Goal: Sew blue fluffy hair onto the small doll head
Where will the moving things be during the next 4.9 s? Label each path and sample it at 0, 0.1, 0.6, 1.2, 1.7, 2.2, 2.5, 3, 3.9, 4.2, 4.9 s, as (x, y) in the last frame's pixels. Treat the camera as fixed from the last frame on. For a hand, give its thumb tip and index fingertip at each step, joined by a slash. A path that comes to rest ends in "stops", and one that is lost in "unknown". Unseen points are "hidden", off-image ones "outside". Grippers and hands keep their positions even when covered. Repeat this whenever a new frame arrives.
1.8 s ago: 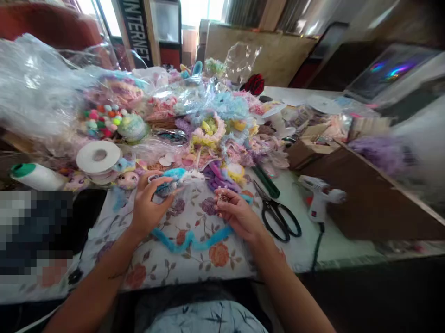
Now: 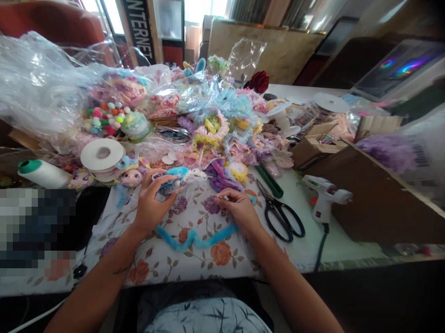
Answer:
small doll with blue fluffy hair: (171, 182) (171, 182) (172, 183) (176, 187) (182, 194) (181, 198) (181, 199) (181, 199) (181, 200) (182, 202) (184, 210)
left hand: (177, 188)/(176, 178) (177, 188)/(176, 178) (179, 189)/(178, 179) (184, 193)/(182, 183) (186, 202)/(191, 192) (185, 208)/(191, 195) (187, 209)/(190, 194) (187, 209)/(189, 193) (187, 210)/(189, 193) (185, 210)/(189, 192) (185, 215)/(190, 193)
right hand: (215, 198)/(219, 199) (215, 197)/(218, 198) (222, 190)/(220, 192) (218, 189)/(220, 191) (195, 186)/(197, 190) (193, 190)/(194, 193) (191, 190)/(193, 193) (190, 193)/(193, 194) (191, 195)/(193, 197) (191, 192)/(193, 194) (190, 191)/(187, 190)

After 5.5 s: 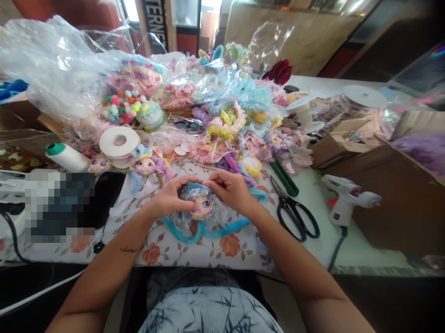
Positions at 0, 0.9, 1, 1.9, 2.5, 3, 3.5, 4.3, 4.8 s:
left hand: (198, 206)/(202, 182) (199, 205)/(204, 181) (200, 203)/(201, 172) (202, 200)/(200, 184) (204, 202)/(202, 193) (202, 199)/(202, 187) (203, 201)/(201, 191) (202, 202)/(201, 194) (203, 205)/(201, 195)
right hand: (205, 183)/(211, 187) (208, 187)/(211, 190) (211, 183)/(213, 188) (213, 181)/(219, 189) (215, 186)/(217, 196) (218, 188)/(218, 182) (214, 186)/(210, 182) (214, 187)/(215, 192) (212, 188)/(214, 194)

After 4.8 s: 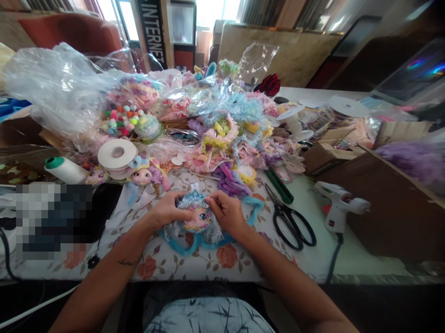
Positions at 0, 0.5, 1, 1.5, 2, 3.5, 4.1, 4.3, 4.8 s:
small doll with blue fluffy hair: (196, 212) (196, 208) (196, 209) (196, 208) (196, 209) (196, 207) (196, 207) (196, 207) (193, 199)
left hand: (197, 215)/(197, 205) (196, 213)/(197, 196) (199, 213)/(199, 197) (197, 212)/(196, 198) (198, 213)/(198, 198) (198, 216)/(196, 194) (198, 216)/(196, 193) (198, 214)/(198, 195) (196, 204)/(194, 187)
right hand: (206, 198)/(209, 204) (218, 186)/(211, 192) (209, 194)/(211, 200) (208, 195)/(211, 202) (208, 197)/(211, 204) (209, 192)/(211, 197) (206, 195)/(211, 199) (209, 196)/(209, 198) (209, 194)/(208, 184)

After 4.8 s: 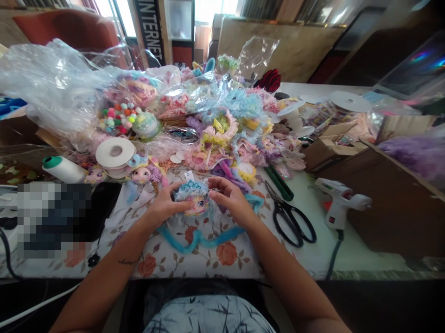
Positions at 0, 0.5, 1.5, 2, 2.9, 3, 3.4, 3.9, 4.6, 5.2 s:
left hand: (196, 202)/(193, 185) (185, 185)/(183, 169) (184, 182)/(185, 187) (188, 183)/(184, 187) (181, 180)/(179, 187) (183, 179)/(181, 183) (187, 185)/(184, 183) (189, 191)/(190, 189) (186, 186)/(184, 186) (188, 185)/(188, 185)
right hand: (209, 192)/(207, 182) (199, 201)/(201, 187) (201, 198)/(204, 184) (199, 202)/(204, 188) (194, 202)/(200, 190) (196, 201)/(202, 190) stops

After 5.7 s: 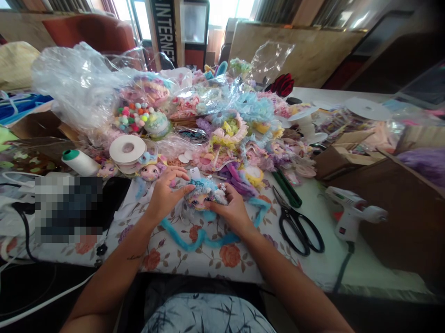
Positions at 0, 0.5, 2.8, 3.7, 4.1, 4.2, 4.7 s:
small doll with blue fluffy hair: (204, 195) (205, 195) (198, 197) (200, 203) (200, 204) (199, 204) (197, 198)
left hand: (193, 185)/(189, 182) (194, 189)/(192, 189) (203, 197)/(193, 168) (205, 203)/(200, 175) (205, 203)/(200, 176) (205, 202)/(200, 176) (201, 195)/(194, 172)
right hand: (205, 202)/(213, 191) (206, 202)/(215, 191) (219, 187)/(219, 181) (214, 190)/(217, 191) (210, 194)/(215, 197) (211, 194)/(215, 195) (217, 193)/(218, 197)

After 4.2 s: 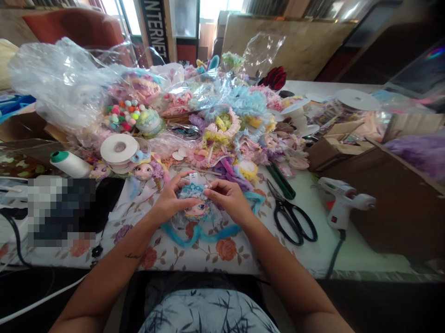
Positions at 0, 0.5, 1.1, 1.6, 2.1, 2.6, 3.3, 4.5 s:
small doll with blue fluffy hair: (193, 200) (191, 195) (193, 196) (191, 197) (186, 187) (181, 183) (184, 184) (188, 190)
left hand: (199, 198)/(194, 172) (195, 191)/(188, 169) (197, 195)/(190, 171) (196, 189)/(188, 171) (190, 190)/(178, 166) (183, 182)/(174, 162) (189, 192)/(176, 165) (179, 190)/(174, 178)
right hand: (205, 190)/(209, 191) (211, 189)/(212, 192) (207, 190)/(208, 192) (207, 186)/(208, 183) (205, 184)/(206, 175) (199, 195)/(201, 198) (204, 193)/(203, 187) (203, 193)/(201, 192)

